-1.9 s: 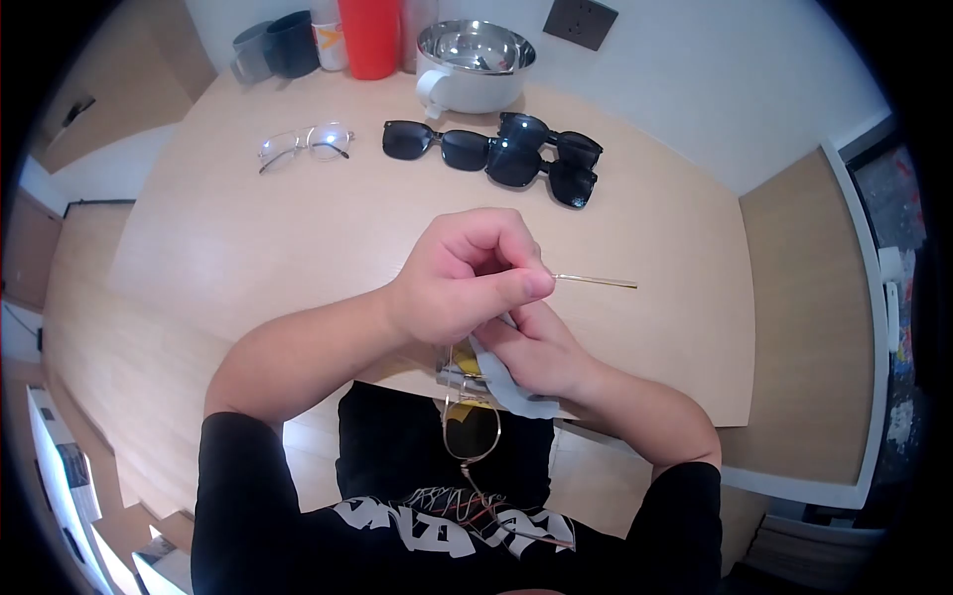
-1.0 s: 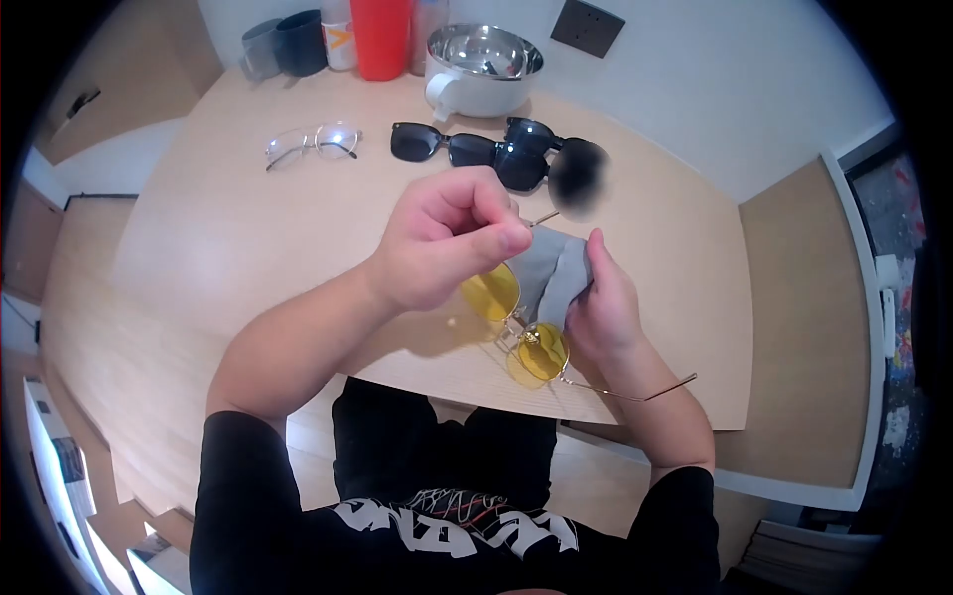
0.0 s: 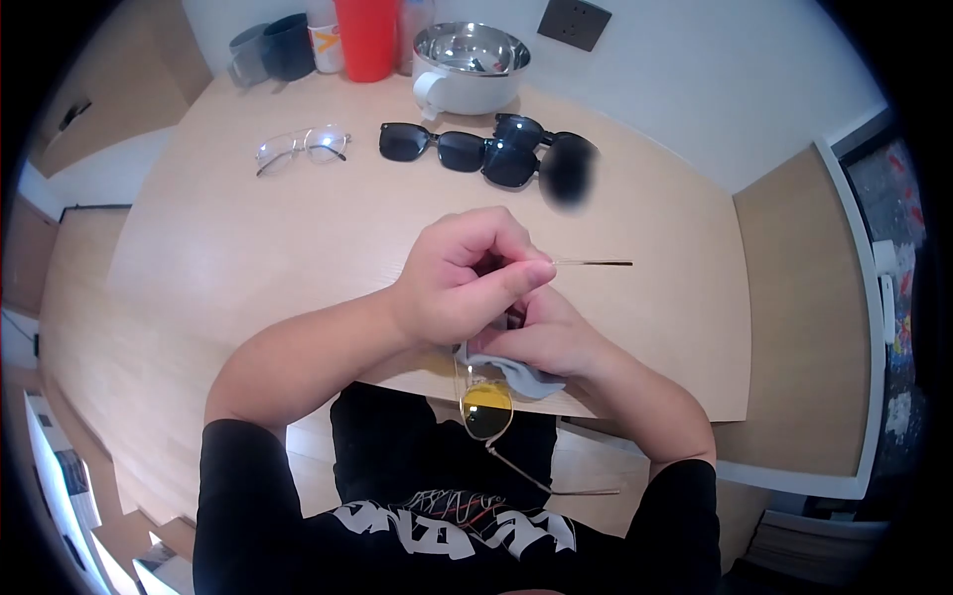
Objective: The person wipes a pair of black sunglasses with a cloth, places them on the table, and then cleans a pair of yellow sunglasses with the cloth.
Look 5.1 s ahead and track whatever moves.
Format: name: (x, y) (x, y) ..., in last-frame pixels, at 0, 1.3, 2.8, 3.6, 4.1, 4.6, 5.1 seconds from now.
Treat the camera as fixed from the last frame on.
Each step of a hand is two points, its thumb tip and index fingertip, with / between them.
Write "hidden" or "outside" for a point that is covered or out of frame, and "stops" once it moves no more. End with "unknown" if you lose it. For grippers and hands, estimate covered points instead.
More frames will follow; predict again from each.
yellow-lens sunglasses with gold frame: (476, 372) (495, 359) (496, 334) (487, 381) (504, 360) (503, 323) (488, 332)
gray cleaning cloth: (515, 370) (498, 350) (525, 292) (484, 372) (485, 345) (510, 299) (505, 309)
left hand: (537, 275)/(522, 274) (529, 269)/(519, 265) (514, 251)/(503, 249) (542, 287)/(528, 286) (523, 271)/(509, 269) (481, 210)/(467, 215) (497, 228)/(484, 232)
right hand: (475, 330)/(459, 300) (485, 315)/(466, 294) (533, 258)/(525, 220) (471, 331)/(457, 277) (492, 285)/(477, 263) (514, 279)/(514, 261) (501, 293)/(501, 285)

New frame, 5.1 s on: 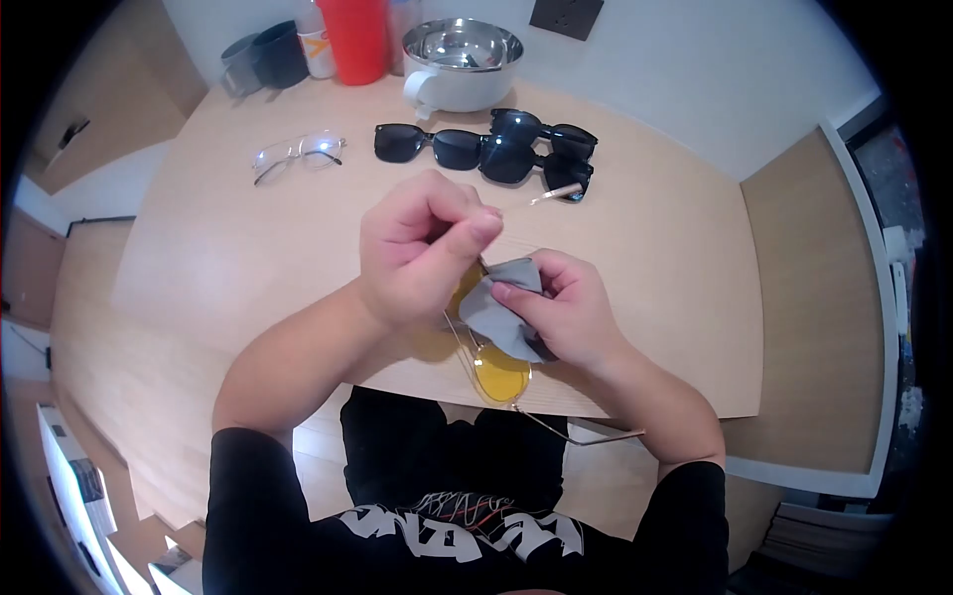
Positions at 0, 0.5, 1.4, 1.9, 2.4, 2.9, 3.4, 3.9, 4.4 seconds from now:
yellow-lens sunglasses with gold frame: (479, 338) (478, 305) (475, 323) (458, 317) stops
gray cleaning cloth: (503, 309) (545, 273) (496, 337) (481, 338) (472, 351) (473, 351) stops
left hand: (485, 230)/(472, 234) (464, 205)/(448, 214) (483, 234)/(462, 236) (472, 205)/(457, 213) (474, 200)/(458, 210) (470, 197)/(452, 204) stops
right hand: (499, 294)/(499, 286) (571, 239)/(542, 222) (495, 320)/(467, 302) (479, 346)/(466, 301) (469, 367)/(462, 320) (470, 358)/(464, 323) stops

